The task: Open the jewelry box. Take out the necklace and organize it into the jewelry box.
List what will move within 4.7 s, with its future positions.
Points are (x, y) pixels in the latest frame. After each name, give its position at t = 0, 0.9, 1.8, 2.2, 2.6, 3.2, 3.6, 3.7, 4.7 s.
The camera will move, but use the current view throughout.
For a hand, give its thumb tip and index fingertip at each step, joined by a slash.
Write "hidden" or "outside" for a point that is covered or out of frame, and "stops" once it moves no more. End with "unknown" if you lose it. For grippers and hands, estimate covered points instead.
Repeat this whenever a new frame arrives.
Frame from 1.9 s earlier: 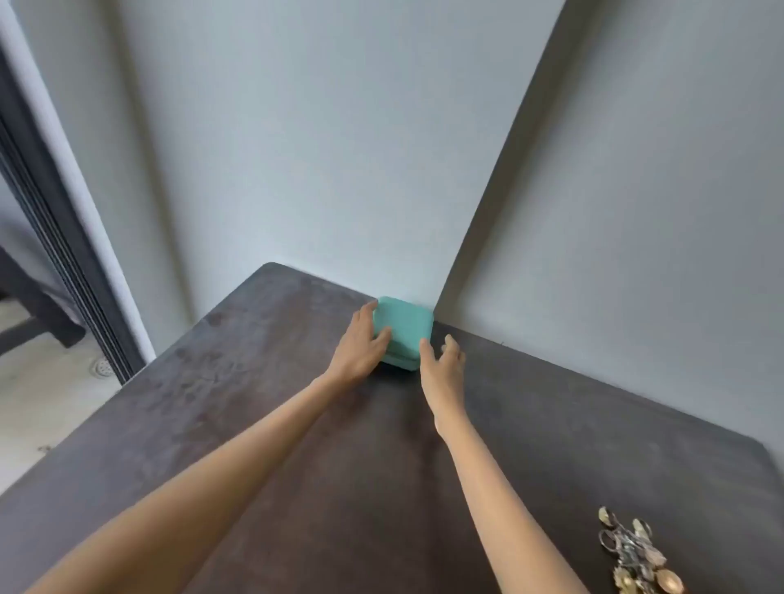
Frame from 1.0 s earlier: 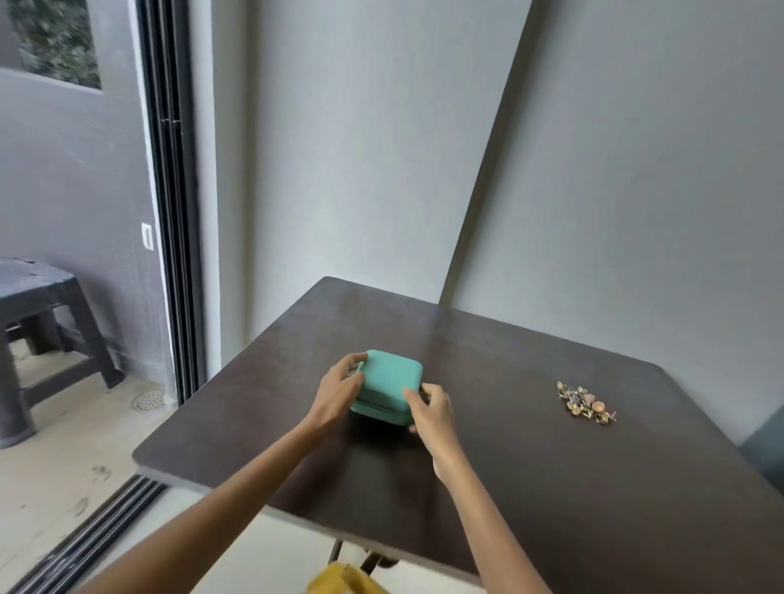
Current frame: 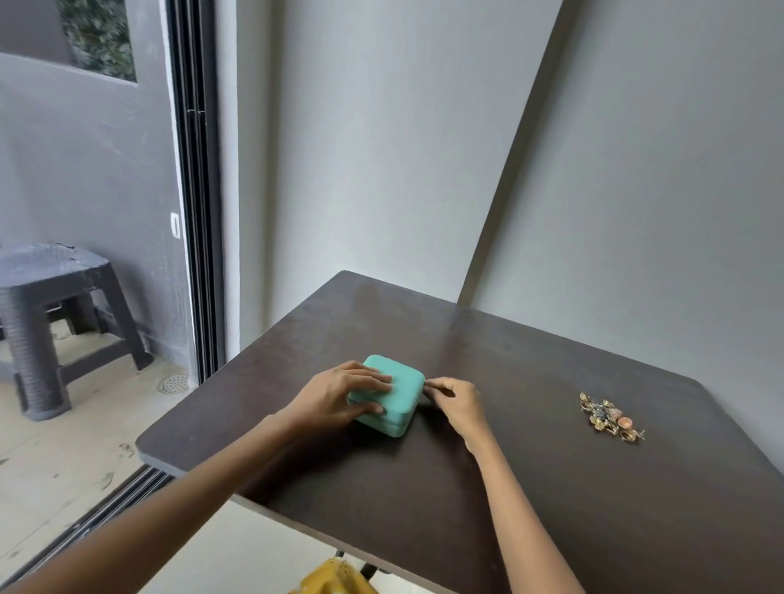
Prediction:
teal jewelry box: (390, 396) (392, 390) (397, 377) (390, 380) (389, 380) (369, 384) (374, 387) (373, 382) (372, 379)
left hand: (388, 408)/(392, 384) (385, 408)/(345, 392) (389, 400)/(361, 391) (349, 389)/(349, 388) (355, 352)/(363, 352) (359, 391)/(365, 346) (370, 345)/(373, 350) (373, 311)/(373, 343) (364, 338)/(354, 335)
right hand: (424, 392)/(419, 386) (440, 376)/(445, 384) (405, 379)/(430, 377) (399, 377)/(419, 370) (400, 377)/(419, 368) (379, 405)/(408, 368) (372, 430)/(410, 355) (371, 431)/(410, 356) (368, 422)/(403, 363)

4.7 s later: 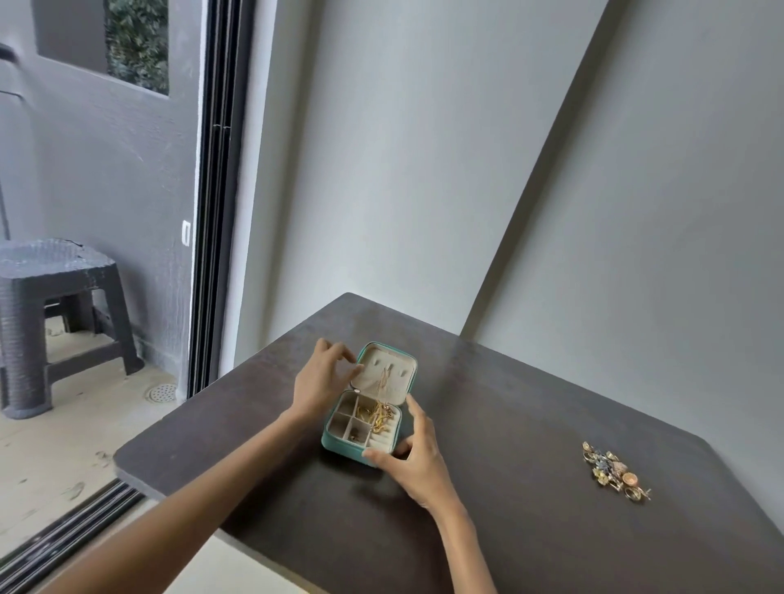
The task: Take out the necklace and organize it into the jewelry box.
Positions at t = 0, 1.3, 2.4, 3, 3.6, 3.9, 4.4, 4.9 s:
thick gold chain necklace: (377, 414) (386, 377) (463, 421) (557, 542) (524, 505) (520, 484) (525, 471) (533, 462)
left hand: (363, 365)/(354, 361) (403, 316)/(407, 322) (477, 324)/(482, 323) (573, 429)/(565, 436) (535, 443)/(531, 445) (529, 423)/(524, 423) (526, 420)/(540, 429) (530, 417)/(533, 419)
right hand: (361, 457)/(402, 396) (369, 445)/(397, 399) (502, 327)/(493, 335) (586, 431)/(579, 440) (552, 449)/(548, 458) (547, 428)/(545, 439) (560, 442)/(545, 428) (556, 498)/(533, 500)

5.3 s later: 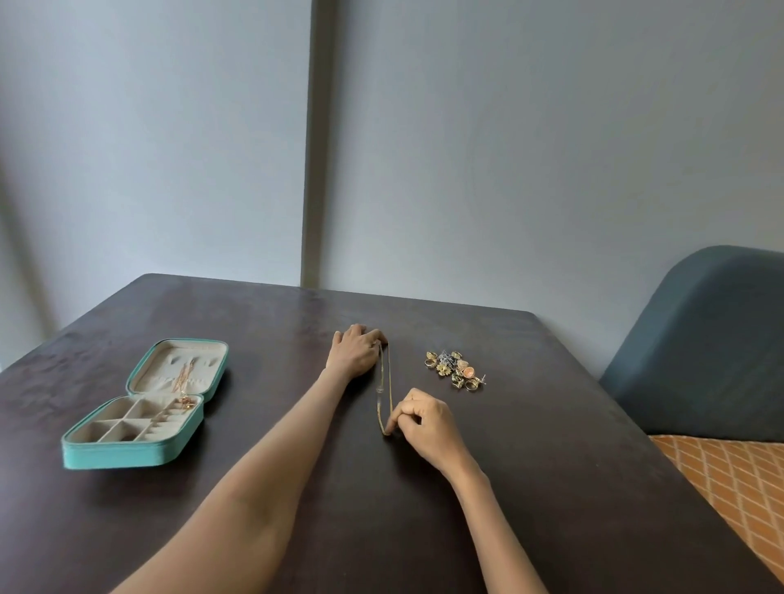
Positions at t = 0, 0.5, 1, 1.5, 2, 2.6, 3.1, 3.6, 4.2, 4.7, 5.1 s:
thin necklace with dark pendant: hidden hidden hidden hidden hidden (186, 411) (184, 412) (182, 377) (217, 312) (278, 353) (302, 349)
left hand: (375, 340)/(385, 342) (377, 342)/(390, 344) (376, 341)/(391, 343) (357, 349)/(371, 339) (170, 361)/(195, 360) (156, 422)/(168, 413) (162, 425)/(176, 418) (149, 389)/(167, 372) (209, 320)/(222, 321) (287, 301)/(295, 292) (324, 306)/(337, 304)
right hand: (404, 418)/(385, 436) (407, 420)/(393, 444) (407, 421)/(390, 444) (404, 404)/(385, 404) (215, 391)/(207, 385) (193, 426)/(196, 409) (196, 411)/(199, 402) (190, 363)/(190, 378) (227, 269)/(212, 278) (319, 258)/(309, 263) (350, 270)/(342, 276)

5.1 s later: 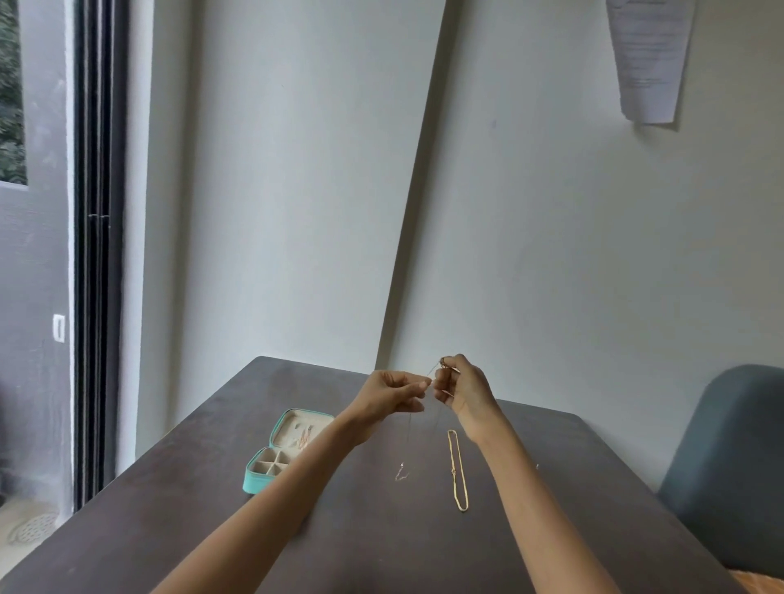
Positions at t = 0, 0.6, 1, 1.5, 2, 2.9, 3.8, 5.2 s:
thin necklace with dark pendant: (409, 416) (455, 376) (433, 401) (417, 432) (430, 455) (431, 441) (431, 457) (397, 450)
left hand: (426, 387)/(433, 387) (411, 431)/(413, 439) (375, 386)/(377, 390) (376, 401)/(379, 404) (404, 414)/(405, 406) (414, 423)/(417, 422) (413, 420)/(421, 422) (377, 403)/(387, 399)
right hand: (445, 363)/(441, 367) (498, 331)/(495, 333) (495, 401)/(499, 408) (448, 458)/(448, 466) (429, 497)/(423, 505) (401, 490)/(405, 497) (434, 501)/(419, 511) (415, 459)/(397, 456)

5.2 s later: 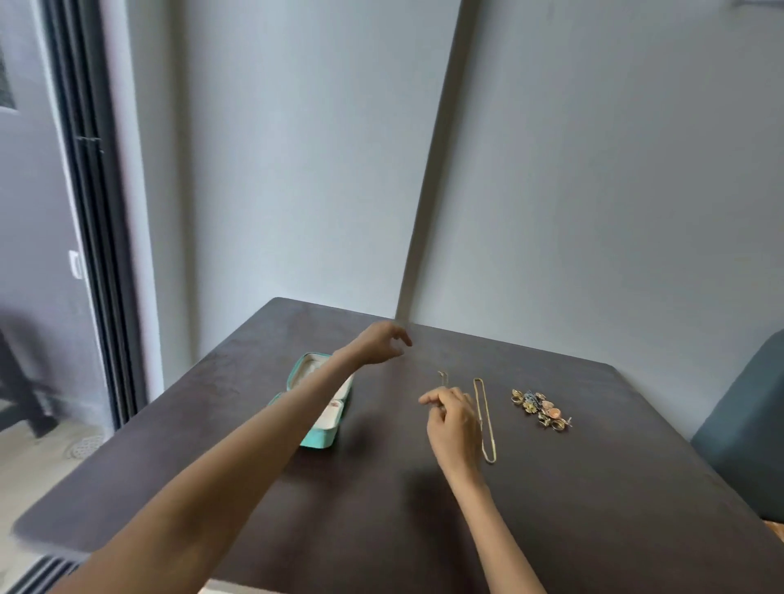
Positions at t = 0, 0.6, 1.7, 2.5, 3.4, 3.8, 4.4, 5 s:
teal jewelry box: (318, 404) (318, 404) (305, 420) (307, 419) (307, 416) (308, 404) stops
rose gold necklace with ring pendant: hidden hidden (321, 388) (316, 365) (308, 327) (318, 296) (345, 343) (406, 307)
left hand: (397, 348)/(409, 343) (315, 381)/(325, 374) (315, 392)/(326, 390) (313, 337)/(313, 338) (290, 275)/(288, 281) (323, 246)/(319, 252) (359, 280)/(361, 286) (365, 334)/(359, 348)
right hand: (439, 408)/(420, 405) (330, 409)/(336, 391) (336, 415)/(336, 398) (336, 418)/(334, 402) (333, 420)/(326, 404) (335, 416)/(335, 397) (355, 305)/(348, 307) (467, 273)/(460, 269)

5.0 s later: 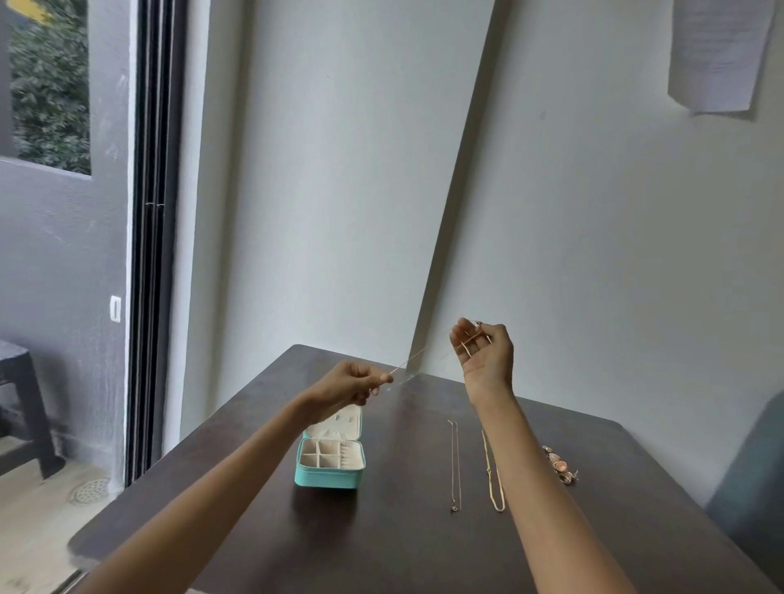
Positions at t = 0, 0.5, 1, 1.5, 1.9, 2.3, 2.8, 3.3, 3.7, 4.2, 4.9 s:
rose gold necklace with ring pendant: (425, 356) (422, 384) (437, 391) (462, 416) (442, 414) (422, 437) (423, 440) (419, 446) (418, 451) stops
left hand: (387, 380)/(382, 392) (366, 363)/(374, 349) (409, 347)/(424, 336) (409, 391)/(417, 400) (416, 392)/(427, 389) (412, 402)/(428, 406) (423, 410)/(436, 408) (418, 415)/(425, 416) (417, 409)/(424, 413) (414, 408)/(422, 410) (411, 408)/(423, 406)
right hand: (478, 328)/(472, 325) (480, 376)/(487, 396) (455, 421)/(459, 440) (512, 395)/(516, 408) (447, 425)/(457, 442) (393, 493)/(401, 496) (396, 484)/(388, 480) (448, 475)/(420, 461) (433, 479)/(409, 488) (423, 485)/(415, 493) (450, 482)/(428, 475)

